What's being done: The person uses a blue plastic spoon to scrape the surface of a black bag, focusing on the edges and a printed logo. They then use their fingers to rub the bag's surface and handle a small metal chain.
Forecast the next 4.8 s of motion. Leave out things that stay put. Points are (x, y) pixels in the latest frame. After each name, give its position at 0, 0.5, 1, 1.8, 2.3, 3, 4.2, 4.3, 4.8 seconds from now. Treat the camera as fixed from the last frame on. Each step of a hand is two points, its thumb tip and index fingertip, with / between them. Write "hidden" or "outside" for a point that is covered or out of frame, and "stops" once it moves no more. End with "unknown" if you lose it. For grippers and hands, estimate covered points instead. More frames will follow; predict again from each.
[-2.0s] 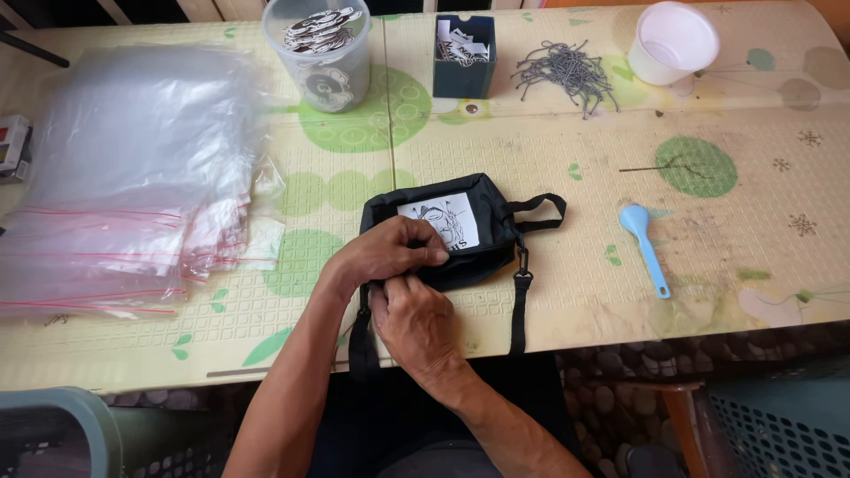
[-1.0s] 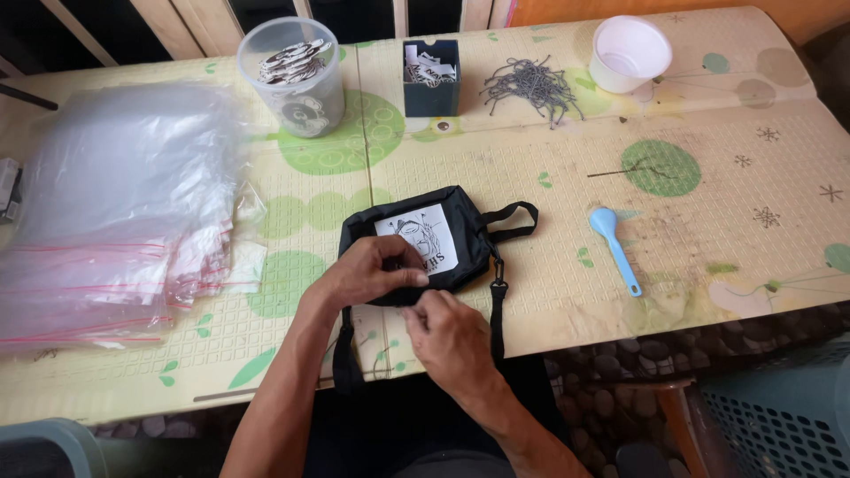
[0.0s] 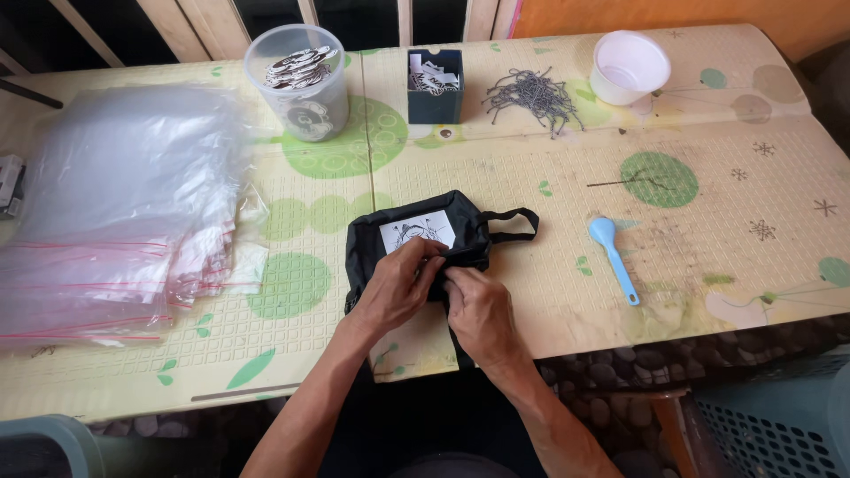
left hand: (440, 259)/(439, 258) (456, 278)/(450, 269) (451, 278)/(445, 259) (454, 261)/(440, 250) (452, 266)/(438, 249) (444, 259)/(435, 246) (446, 263)/(435, 249) (444, 264)/(437, 249) (452, 264)/(454, 264)
right hand: (449, 278)/(443, 280) (478, 243)/(489, 222) (479, 265)/(489, 226) (456, 285)/(488, 214) (459, 271)/(491, 216) (456, 274)/(488, 222) (477, 257)/(494, 224) (480, 264)/(488, 225) (484, 241)/(477, 222)

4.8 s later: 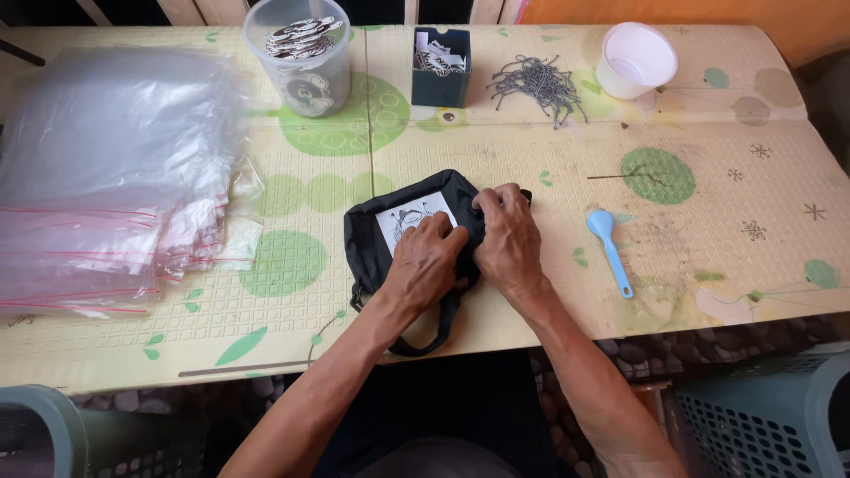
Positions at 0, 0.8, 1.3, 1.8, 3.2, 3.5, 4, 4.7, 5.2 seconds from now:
left hand: (451, 248)/(454, 248) (432, 271)/(436, 249) (429, 237)/(418, 230) (421, 249)/(426, 229) (421, 261)/(416, 243) (410, 241)/(410, 237) (360, 282)/(382, 274) (379, 308)/(387, 293) (382, 298)/(388, 289)
right hand: (484, 228)/(478, 208) (471, 229)/(494, 211) (451, 245)/(479, 202) (464, 248)/(486, 202) (466, 242)/(506, 209) (465, 261)/(493, 258) (460, 276)/(455, 259) (460, 288)/(472, 282) (457, 289)/(458, 294)

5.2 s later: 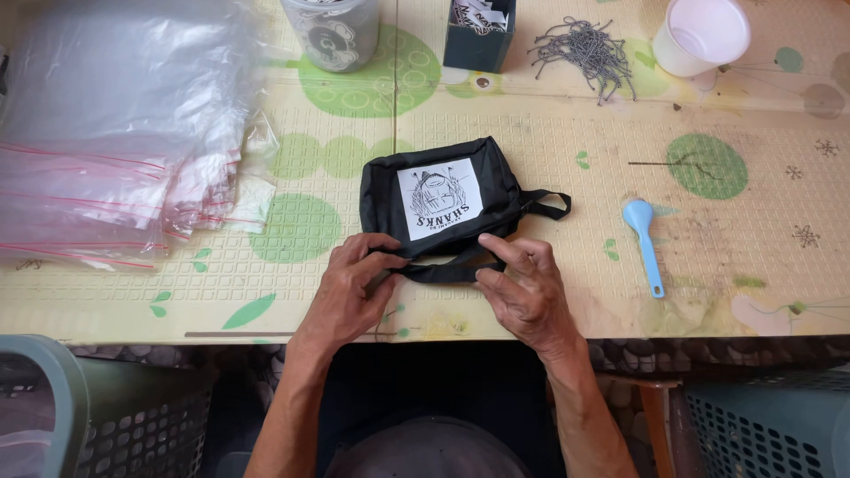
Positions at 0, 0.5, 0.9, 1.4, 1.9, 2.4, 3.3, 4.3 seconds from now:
left hand: (396, 277)/(404, 269) (397, 274)/(402, 267) (397, 271)/(402, 271) (456, 248)/(450, 235) (459, 228)/(499, 199) (484, 215)/(504, 182) (489, 203)/(498, 190) (483, 224)/(484, 214)
right hand: (477, 274)/(478, 279) (493, 249)/(491, 262) (505, 241)/(494, 245) (512, 231)/(503, 240) (512, 228)/(524, 220) (485, 234)/(530, 197) (506, 221)/(528, 200) (511, 219)/(532, 203)

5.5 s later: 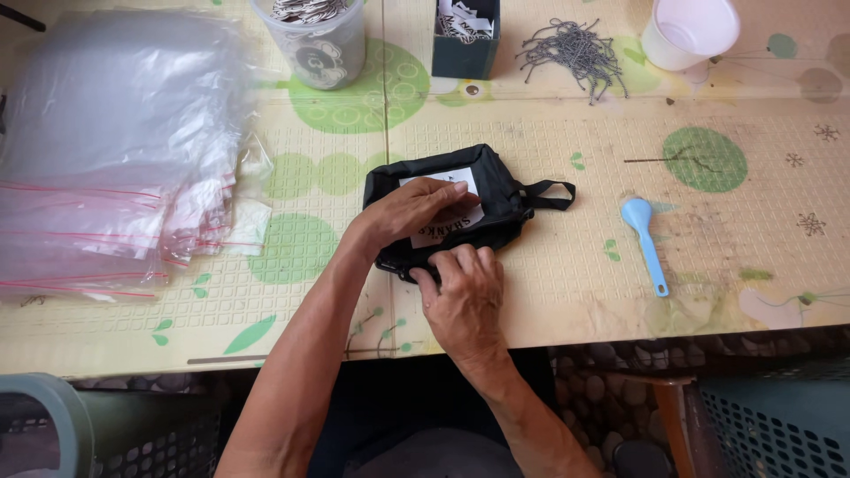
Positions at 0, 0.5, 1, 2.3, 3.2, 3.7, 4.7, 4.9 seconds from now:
left hand: (468, 186)/(482, 211) (476, 198)/(482, 217) (477, 194)/(480, 212) (463, 250)/(461, 247) (478, 250)/(471, 248) (471, 239)/(475, 241) (468, 249)/(469, 252) (463, 244)/(469, 243)
right hand: (412, 272)/(433, 265) (435, 268)/(439, 270) (418, 269)/(434, 263) (504, 239)/(500, 241) (505, 237)/(513, 236) (497, 236)/(494, 239) (514, 235)/(523, 246) (508, 237)/(530, 232)

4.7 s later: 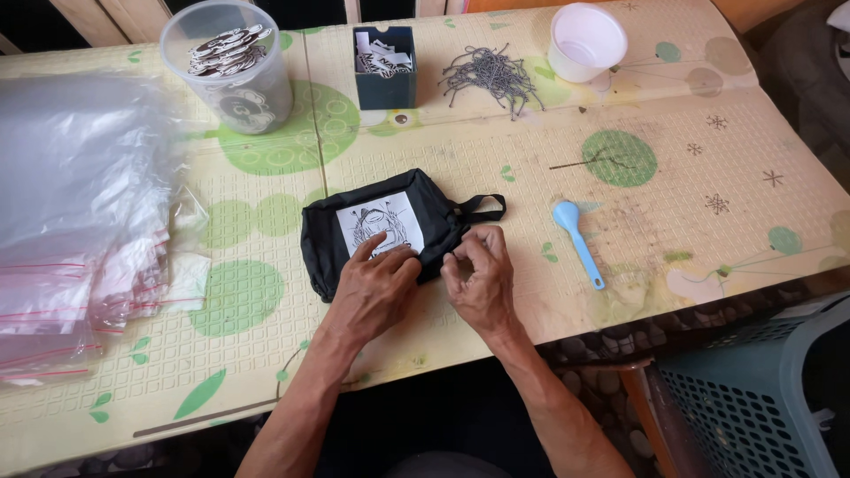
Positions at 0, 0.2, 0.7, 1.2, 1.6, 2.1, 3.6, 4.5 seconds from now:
left hand: (411, 273)/(413, 276) (405, 269)/(410, 267) (406, 259)/(421, 251) (403, 258)/(408, 259) (400, 261)/(406, 261) (408, 263)/(419, 259) (427, 255)/(427, 255) (423, 256)/(432, 249)
right hand: (451, 253)/(461, 263) (446, 256)/(466, 249) (447, 249)/(464, 232) (448, 249)/(460, 239) (443, 250)/(448, 248) (433, 246)/(439, 247) (443, 249)/(451, 258) (443, 255)/(447, 263)

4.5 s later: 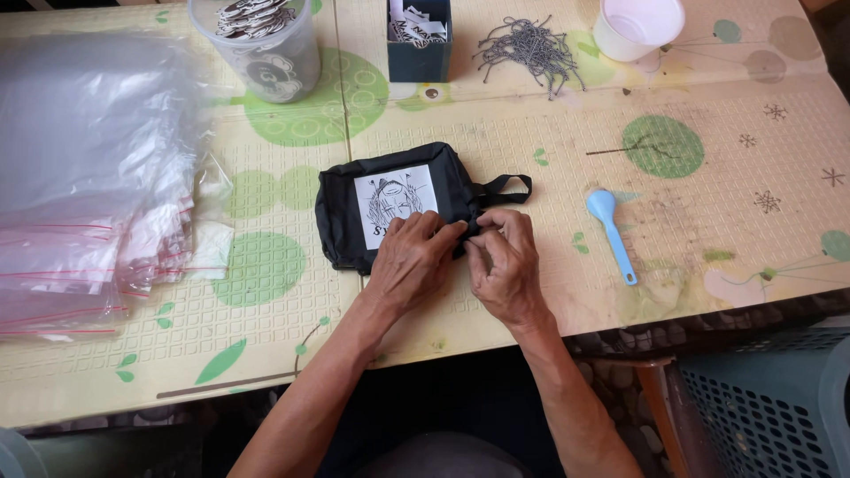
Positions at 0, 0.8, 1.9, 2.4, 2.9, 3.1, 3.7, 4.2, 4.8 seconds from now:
left hand: (450, 239)/(459, 232) (453, 240)/(446, 237) (445, 222)/(442, 229) (448, 226)/(447, 230) (456, 239)/(451, 239) (455, 239)/(448, 240) (452, 244)/(448, 248) (449, 249)/(444, 255) (452, 236)/(448, 237)
right hand: (471, 239)/(475, 247) (478, 235)/(487, 247) (467, 240)/(480, 229) (475, 230)/(471, 232) (480, 230)/(481, 231) (485, 229)/(495, 229) (469, 234)/(489, 215) (465, 228)/(477, 199) (484, 226)/(484, 199)

